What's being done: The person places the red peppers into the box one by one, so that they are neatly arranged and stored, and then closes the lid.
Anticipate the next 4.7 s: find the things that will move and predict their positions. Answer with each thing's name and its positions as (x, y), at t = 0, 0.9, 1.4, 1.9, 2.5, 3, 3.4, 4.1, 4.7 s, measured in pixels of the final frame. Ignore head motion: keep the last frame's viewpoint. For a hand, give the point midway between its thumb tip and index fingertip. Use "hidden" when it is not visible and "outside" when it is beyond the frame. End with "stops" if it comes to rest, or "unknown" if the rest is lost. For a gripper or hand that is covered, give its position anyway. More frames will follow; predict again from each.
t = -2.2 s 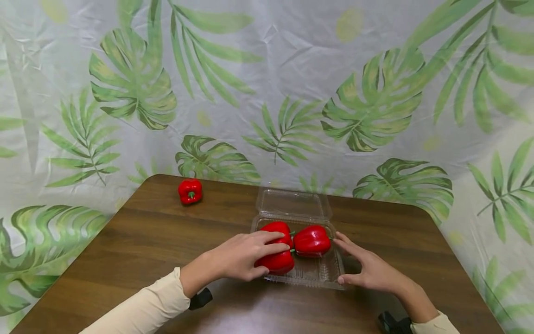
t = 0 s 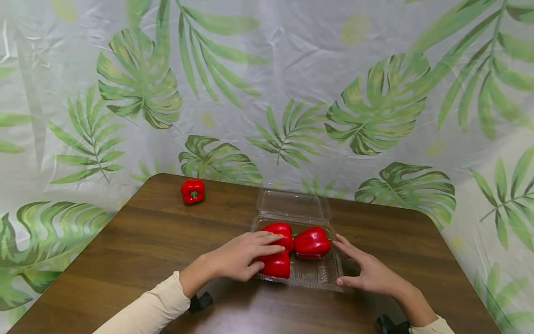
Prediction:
red bell pepper: (193, 192) (193, 192) (194, 191) (195, 194) (198, 196) (199, 199) (199, 199) (194, 195) (215, 194)
left hand: (277, 252) (213, 187) (194, 183) (196, 190) (201, 191) (204, 194) (204, 194) (199, 189) (220, 188)

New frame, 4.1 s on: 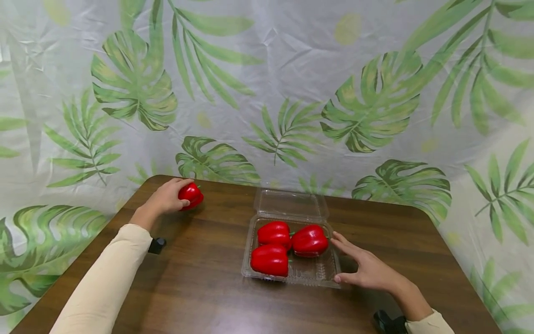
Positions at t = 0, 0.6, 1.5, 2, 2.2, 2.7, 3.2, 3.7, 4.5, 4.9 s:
red bell pepper: (190, 196) (210, 195) (277, 219) (302, 241) (307, 252) (311, 257) (313, 260) (313, 263) stops
left hand: (196, 190) (217, 189) (284, 213) (306, 235) (314, 246) (318, 253) (321, 257) stops

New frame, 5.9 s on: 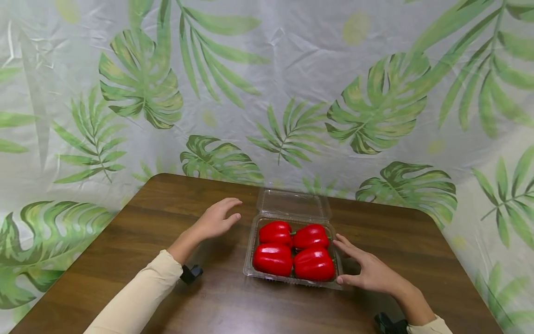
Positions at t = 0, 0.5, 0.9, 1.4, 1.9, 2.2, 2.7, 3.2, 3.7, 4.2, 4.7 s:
left hand: (245, 208) (251, 199) (254, 196) (262, 199) (263, 200) (263, 200) (260, 196) (261, 186) stops
right hand: (335, 257) (336, 257) (336, 257) (335, 257) (335, 256) (335, 257) (332, 257) (331, 256) (331, 252) (341, 227) (340, 192)

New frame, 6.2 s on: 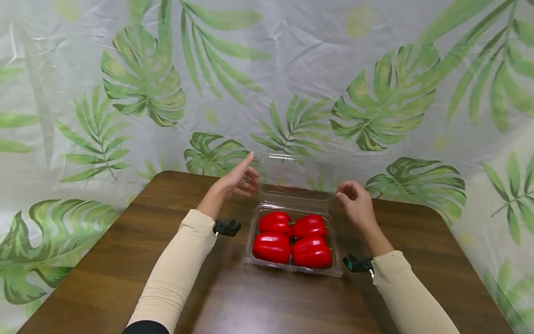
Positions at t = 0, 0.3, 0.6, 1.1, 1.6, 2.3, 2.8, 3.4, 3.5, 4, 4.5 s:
clear plastic clamshell box: (294, 220) (294, 221) (294, 222) (294, 226) (294, 228) (294, 228) (294, 232) (292, 234) stops
left hand: (260, 166) (262, 167) (261, 171) (259, 181) (258, 193) (257, 196) (257, 210) (256, 229) (256, 232) (254, 234) (254, 236)
right hand: (339, 191) (341, 191) (346, 186) (344, 189) (347, 199) (345, 207) (344, 226) (336, 245) (336, 247) (335, 251) (335, 254)

